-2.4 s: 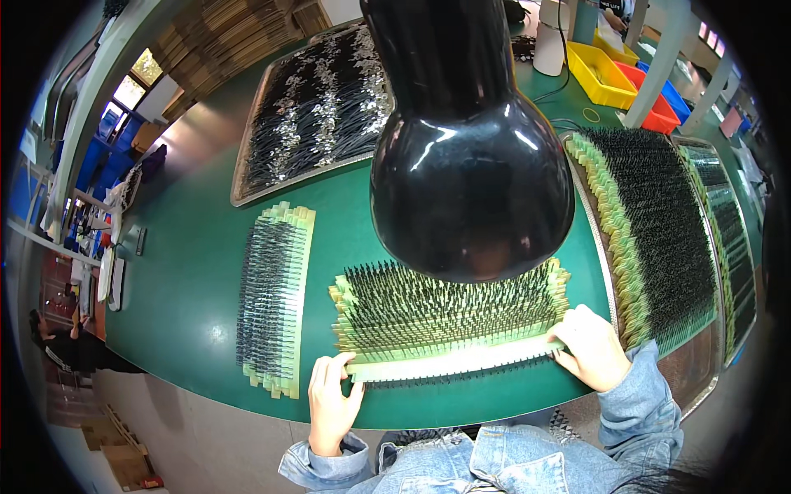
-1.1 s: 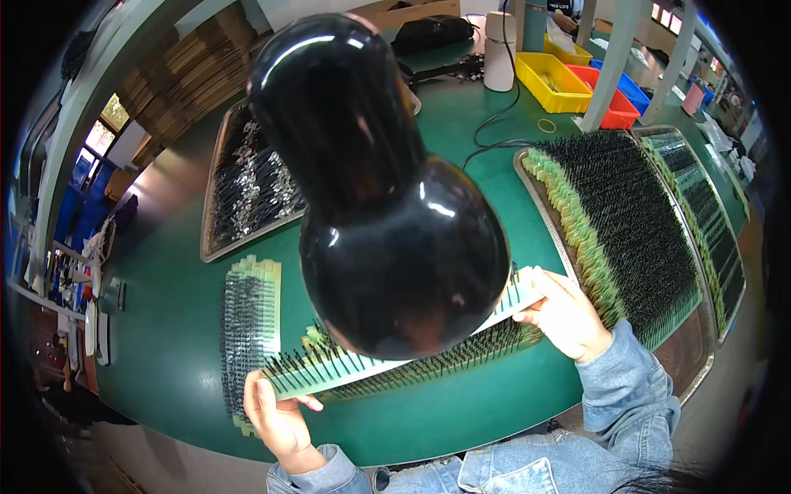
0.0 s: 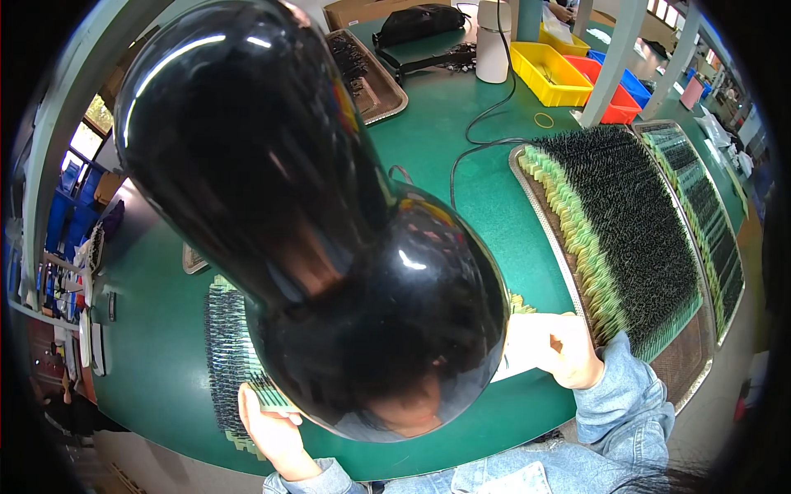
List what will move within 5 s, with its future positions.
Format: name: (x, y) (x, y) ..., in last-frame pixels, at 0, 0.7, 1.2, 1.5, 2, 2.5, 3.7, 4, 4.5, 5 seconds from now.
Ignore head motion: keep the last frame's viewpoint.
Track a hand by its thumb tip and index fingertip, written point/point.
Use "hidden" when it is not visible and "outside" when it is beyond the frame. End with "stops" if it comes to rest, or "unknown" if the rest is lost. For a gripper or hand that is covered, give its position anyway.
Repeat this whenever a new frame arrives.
green strip with black pins: (402, 377) (403, 358) (413, 350) (416, 338) (417, 350) (409, 352) (399, 351) (397, 357) (397, 350) (404, 355)
left hand: (241, 394)/(241, 381) (269, 418)/(260, 383) (283, 387)/(297, 382) (302, 380)/(310, 374) (308, 387)/(280, 359) (289, 382)/(259, 352) (250, 396)/(260, 372) (248, 384)/(245, 369) (254, 383)/(256, 376) (281, 382)/(280, 377)
right hand: (523, 355)/(506, 331) (555, 267)/(539, 261) (550, 259)/(536, 252) (548, 257)/(535, 241) (560, 245)/(542, 240) (560, 254)/(540, 243) (548, 284)/(520, 291) (540, 312)/(509, 303) (532, 297)/(511, 282) (528, 277)/(513, 268)

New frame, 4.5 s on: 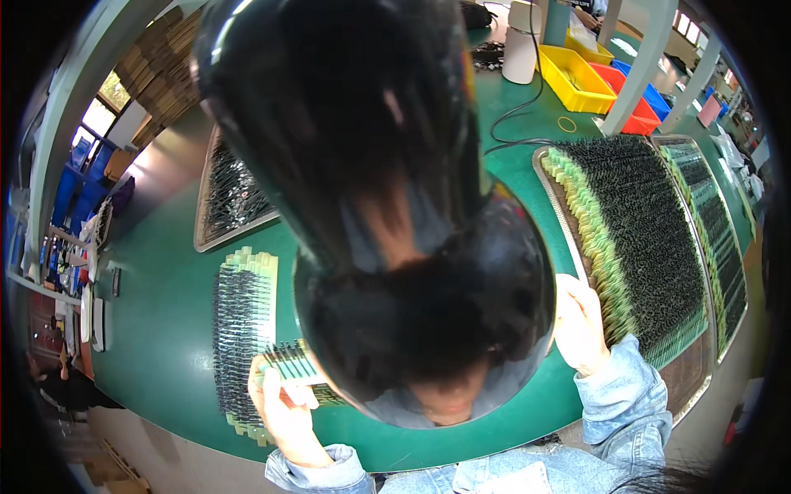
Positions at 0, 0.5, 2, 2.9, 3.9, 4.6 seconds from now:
green strip with black pins: (418, 340) (418, 347) (255, 339) (266, 339) stops
green strip with black pins: hidden hidden (415, 389) (432, 397) (409, 328) (409, 347)
left hand: (264, 367)/(266, 359) (293, 367)/(292, 362) (271, 404)/(256, 400) (348, 419)/(332, 407) (280, 365)/(288, 352) (253, 355)/(273, 357)
right hand: (553, 295)/(532, 280) (548, 276)/(533, 266) (523, 383)/(519, 365) (533, 381)/(533, 364) (553, 266)/(533, 258) (533, 317)/(507, 285)

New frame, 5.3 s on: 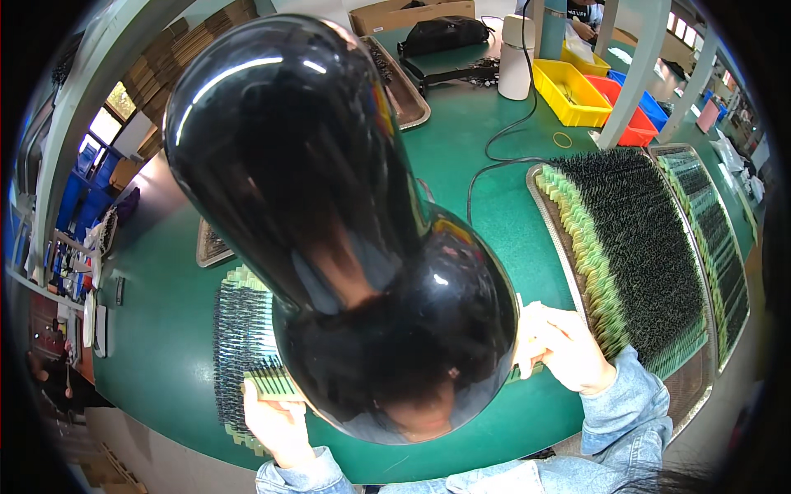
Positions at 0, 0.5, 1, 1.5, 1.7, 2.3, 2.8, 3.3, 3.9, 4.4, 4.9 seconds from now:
green strip with black pins: (395, 370) (396, 372) (402, 359) (410, 362) (410, 373) (414, 365) (419, 368) (410, 360) (412, 360) (429, 365) (399, 367)
left hand: (245, 385)/(256, 375) (250, 391)/(255, 378) (271, 400)/(282, 384) (326, 401)/(331, 396) (324, 404)/(325, 389) (313, 394)/(293, 359) (287, 388)/(270, 358) (274, 385)/(262, 357) (273, 389)/(261, 365) (332, 418)/(329, 394) (322, 441)/(325, 426)
right hand: (532, 328)/(514, 332) (532, 337)/(525, 347) (547, 287)/(535, 290) (553, 279)/(542, 269) (549, 283)/(540, 267) (577, 265)/(556, 254) (568, 277)/(552, 261) (560, 284)/(543, 269) (555, 287)/(540, 277) (571, 265)/(560, 277) (742, 378)/(741, 288)

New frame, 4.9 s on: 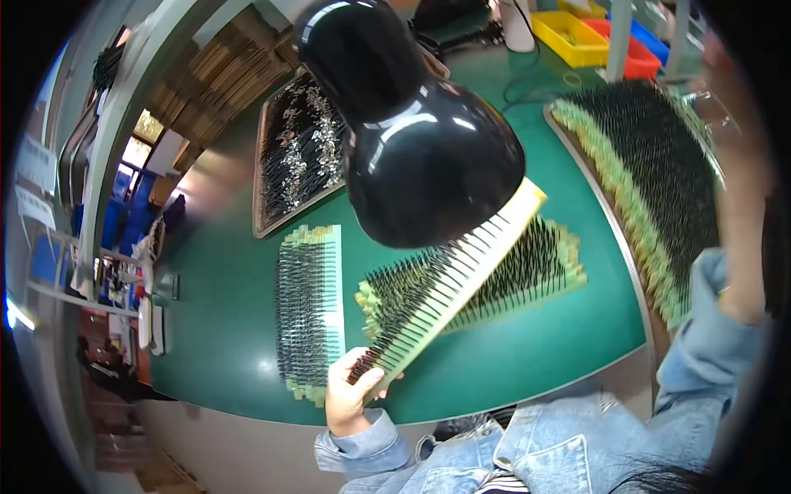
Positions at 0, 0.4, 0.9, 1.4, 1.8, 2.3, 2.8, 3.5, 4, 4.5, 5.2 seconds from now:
green strip with black pins: (447, 287) (327, 299) (324, 305) (330, 308) (333, 308) (336, 305) (335, 306) (314, 303) (308, 308) stops
green strip with black pins: (488, 303) (488, 303) (488, 303) (488, 303) (488, 303) (488, 303) (488, 303) (488, 303) (488, 303) (477, 326) (440, 277)
left hand: (380, 370)/(382, 357) (322, 376)/(322, 370) (323, 373)/(322, 369) (329, 370)/(327, 365) (332, 371)/(331, 364) (334, 368)/(334, 363) (341, 366)/(339, 363) (322, 356)/(310, 356) (336, 359)/(312, 352) (395, 357)/(379, 344) (316, 330)/(322, 325)
right hand: (746, 197)/(697, 109) (732, 349)/(716, 263) (723, 349)/(704, 279) (718, 352)/(694, 296) (738, 326)/(711, 274) (725, 334)/(689, 294) unknown

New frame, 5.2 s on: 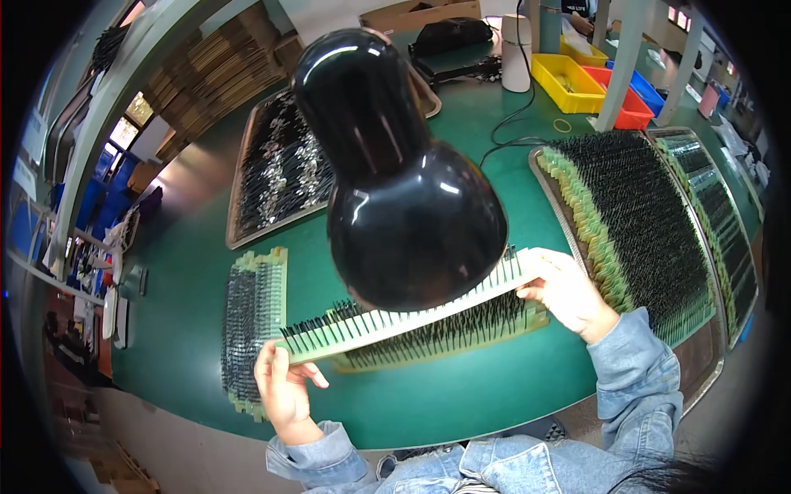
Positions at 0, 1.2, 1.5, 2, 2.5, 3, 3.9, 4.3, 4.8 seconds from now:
green strip with black pins: (410, 315) (431, 319) (443, 323) (432, 324) (433, 324) (439, 321) (424, 321) (427, 318) (428, 324)
left hand: (282, 354)/(288, 349) (274, 349)/(281, 342) (298, 349)/(306, 351) (340, 357)/(339, 346) (341, 354)/(324, 335) (325, 348)/(307, 327) (307, 351)/(294, 333) (300, 361)/(305, 339) (297, 354)/(293, 338)
right hand: (532, 265)/(517, 263) (535, 282)/(530, 293) (549, 258)/(534, 266) (547, 257)/(545, 231) (553, 249)/(548, 219) (560, 242)/(544, 238) (546, 257)/(531, 248) (557, 243)/(542, 253) (552, 263)/(530, 265)

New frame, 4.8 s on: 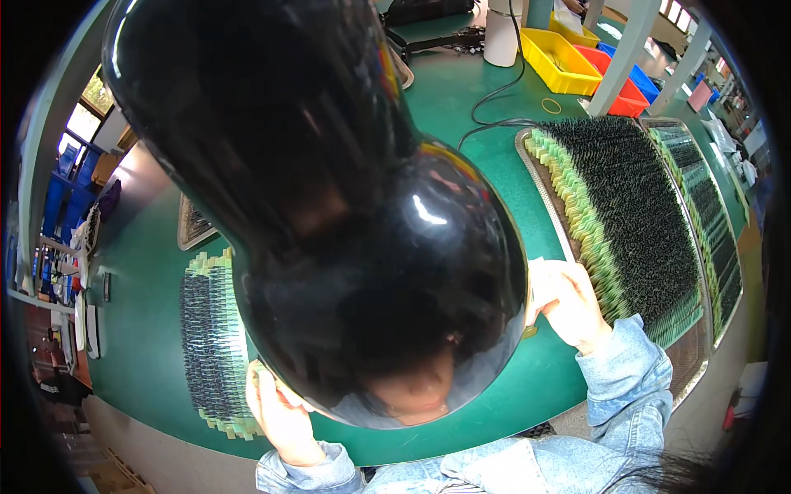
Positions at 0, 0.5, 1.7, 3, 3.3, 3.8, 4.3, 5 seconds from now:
green strip with black pins: (402, 340) (420, 336) (235, 338) (244, 352) stops
green strip with black pins: (407, 366) (407, 366) (407, 366) (407, 366) (407, 366) (407, 366) (416, 369) (388, 397)
left hand: (258, 378)/(253, 358) (287, 382)/(289, 359) (249, 399)/(245, 403) unknown
right hand: (548, 275)/(522, 275) (545, 254)/(531, 254) (542, 239)/(513, 256) unknown

